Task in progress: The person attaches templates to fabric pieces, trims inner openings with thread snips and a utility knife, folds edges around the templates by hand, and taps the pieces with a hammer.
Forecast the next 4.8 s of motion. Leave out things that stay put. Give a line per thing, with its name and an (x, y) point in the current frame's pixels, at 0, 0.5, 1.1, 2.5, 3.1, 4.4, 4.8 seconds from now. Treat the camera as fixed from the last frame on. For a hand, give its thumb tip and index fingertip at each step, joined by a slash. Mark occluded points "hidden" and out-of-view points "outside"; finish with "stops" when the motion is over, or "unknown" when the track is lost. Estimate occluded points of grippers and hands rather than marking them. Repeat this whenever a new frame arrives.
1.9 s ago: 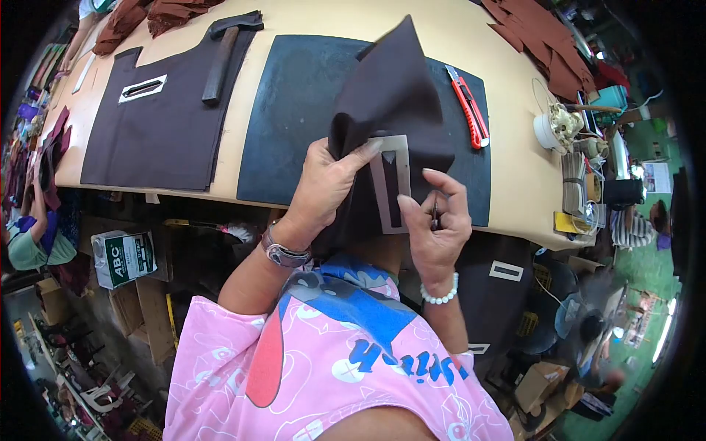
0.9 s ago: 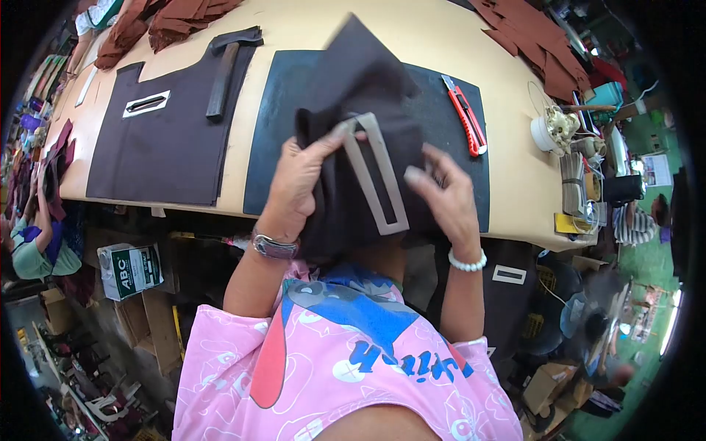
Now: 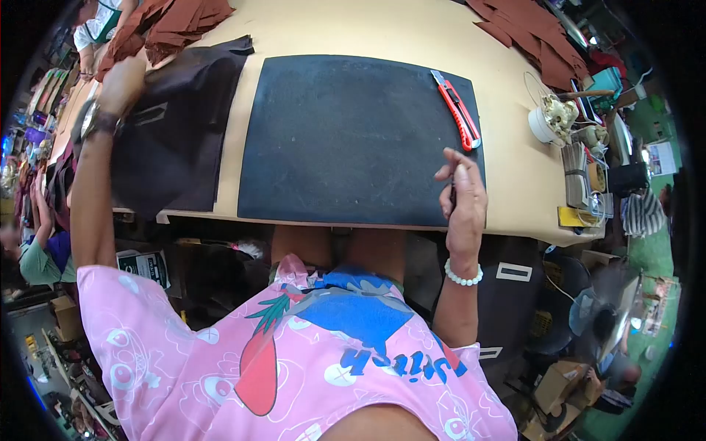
dark brown fabric panel with slot template: (171, 130) (322, 134) (322, 138) (312, 152) (316, 141) (300, 146) (304, 177)
black thread snips: (453, 193) (391, 178) (386, 179) (376, 192) (379, 170) (429, 169) (429, 169)
left hand: (137, 81)/(133, 75) (366, 116)/(372, 120) (361, 145)/(365, 138) (360, 154)/(363, 155) (364, 143)/(368, 149) (332, 152)/(333, 142) (293, 146)/(294, 131)
right hand: (454, 167)/(445, 153) (401, 165)/(389, 157) (394, 158)/(390, 159) (392, 165)/(387, 171) (390, 161)/(391, 164) (371, 122)/(379, 112) (376, 201)/(380, 161)

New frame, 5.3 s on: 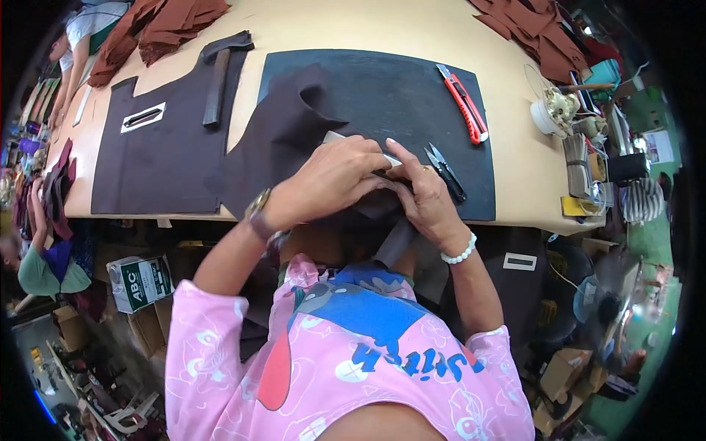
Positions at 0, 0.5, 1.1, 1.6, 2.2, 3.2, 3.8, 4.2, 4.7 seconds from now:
dark brown fabric panel with slot template: (309, 160) (322, 169) (323, 169) (323, 174) (308, 170) (283, 80) (366, 109) stops
left hand: (379, 184)/(386, 165) (364, 175)/(371, 168) (365, 175)/(371, 168) (329, 161)/(328, 149) (317, 158)/(314, 138) (345, 88)/(342, 49) (361, 157)/(368, 133) (359, 157)/(358, 145) (352, 161)/(362, 150)
right hand: (397, 183)/(390, 142) (413, 198)/(412, 173) (403, 181)/(415, 148) (394, 176)/(412, 138) (351, 157)/(366, 116) (403, 9)/(434, 7) (528, 145)/(544, 134) (398, 155)/(393, 144) (403, 165)/(396, 153)

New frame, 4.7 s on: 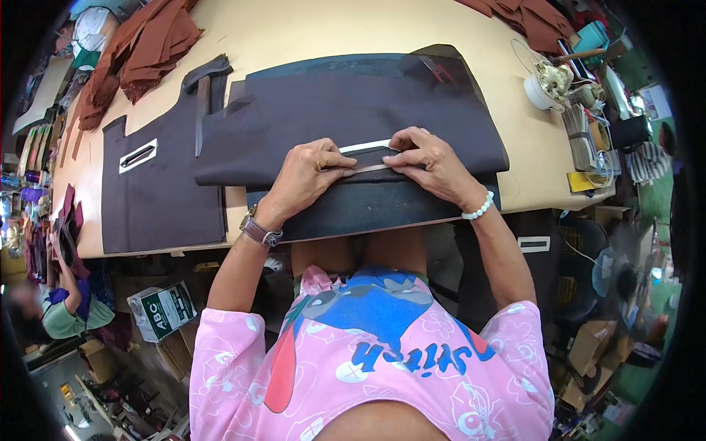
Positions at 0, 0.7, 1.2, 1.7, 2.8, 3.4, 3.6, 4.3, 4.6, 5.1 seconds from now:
dark brown fabric panel with slot template: (353, 123) (339, 126) (330, 130) (327, 134) (255, 123) (182, 85) (146, 43) (148, 155) (155, 183) (150, 188)
left hand: (346, 173)/(354, 161) (315, 184)/(313, 176) (292, 191)/(290, 183) (293, 191)/(286, 184) (155, 127)/(158, 120) (85, 78)/(87, 85) (53, 82)/(59, 79) (97, 213)/(90, 206) (111, 225)/(101, 220) (105, 222)/(94, 217)
right hand: (398, 170)/(389, 159) (381, 154)/(387, 114) (367, 161)/(374, 121) (331, 168)/(334, 129) (333, 80)/(332, 72) outside outside (204, 165)/(200, 135) (203, 204)/(196, 168) (193, 186)/(195, 159)

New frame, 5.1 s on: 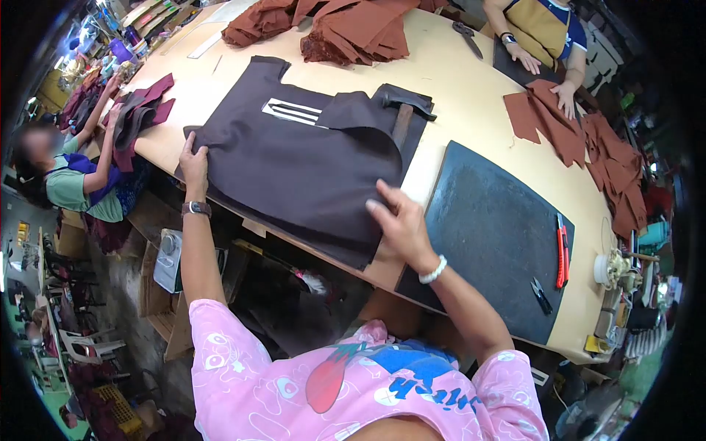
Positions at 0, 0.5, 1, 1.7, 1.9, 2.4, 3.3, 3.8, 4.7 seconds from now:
hammer with wooden handle: (402, 123) (402, 123) (402, 123) (402, 123) (402, 123) (402, 126) (386, 148) (396, 136) (417, 130)
left hand: (204, 147)/(192, 130) (202, 156)/(189, 141) (199, 157)/(186, 141) (287, 110)/(297, 105) (291, 113)/(299, 101) (369, 136)/(370, 129) (363, 182)/(365, 148) (383, 194)/(376, 159) (462, 237)/(465, 204)
right hand: (371, 207)/(382, 182) (373, 226)/(379, 192) (368, 230)/(376, 200) (360, 230)/(368, 205) (361, 230)/(367, 205) (396, 141)/(413, 128) (376, 154)/(386, 130) (384, 138)/(399, 122) (543, 377)/(543, 377)

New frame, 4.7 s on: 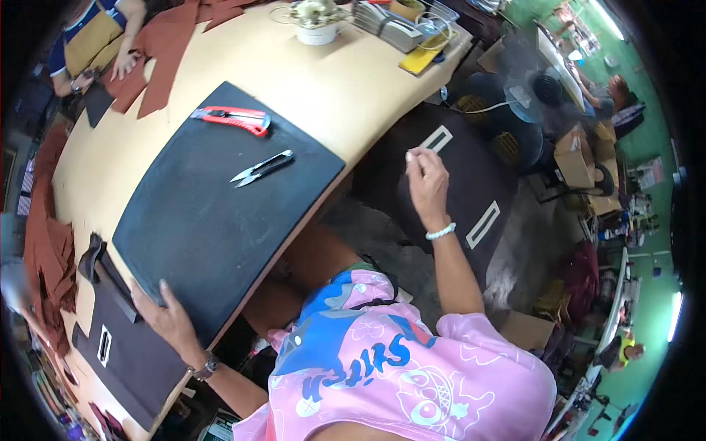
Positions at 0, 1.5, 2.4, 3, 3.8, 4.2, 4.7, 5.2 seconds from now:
dark brown fabric panel with slot template: (408, 171) (449, 161) (202, 154) (197, 256) (175, 299) (188, 275) (187, 254) (204, 248)
black thread snips: (264, 169) (264, 169) (264, 169) (264, 169) (264, 169) (318, 115) (222, 327) (265, 175)
left hand: (159, 284)/(131, 278) (191, 258)/(167, 248) (93, 222)/(84, 193) (133, 289)/(132, 264) (218, 285)/(184, 266) (241, 252)/(202, 235) (273, 215)/(242, 184) (275, 223)/(269, 195)
right hand: (407, 162)/(410, 161) (506, 132)/(493, 127) (219, 253)/(202, 231) (235, 403)/(222, 385) (234, 220)/(223, 202) (322, 122)/(323, 114) (232, 327)/(216, 316) (259, 193)/(260, 187)

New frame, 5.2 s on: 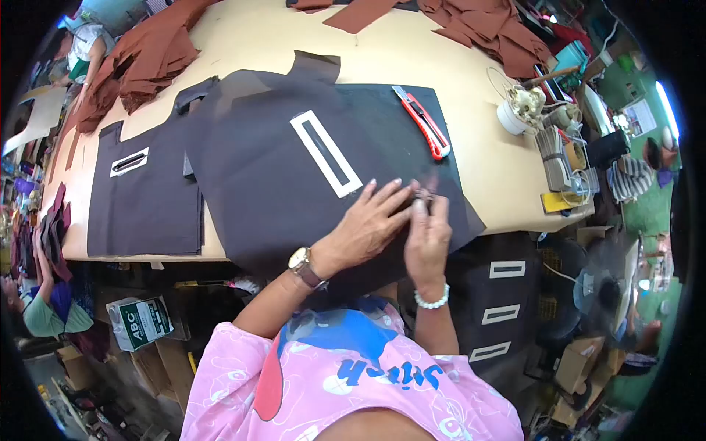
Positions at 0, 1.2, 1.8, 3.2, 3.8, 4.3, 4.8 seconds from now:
red utility knife: (422, 123) (417, 114) (352, 133) (333, 135) (334, 137) (316, 104) (329, 121)
left hand: (395, 229)/(413, 206) (308, 97)/(296, 77) (330, 163)/(298, 111) unknown
right hand: (419, 202)/(417, 197) (431, 133)/(441, 120) (355, 148)/(358, 123) (342, 152)/(337, 125) (342, 151)/(338, 126) (323, 107)/(327, 105) (336, 132)/(337, 128)

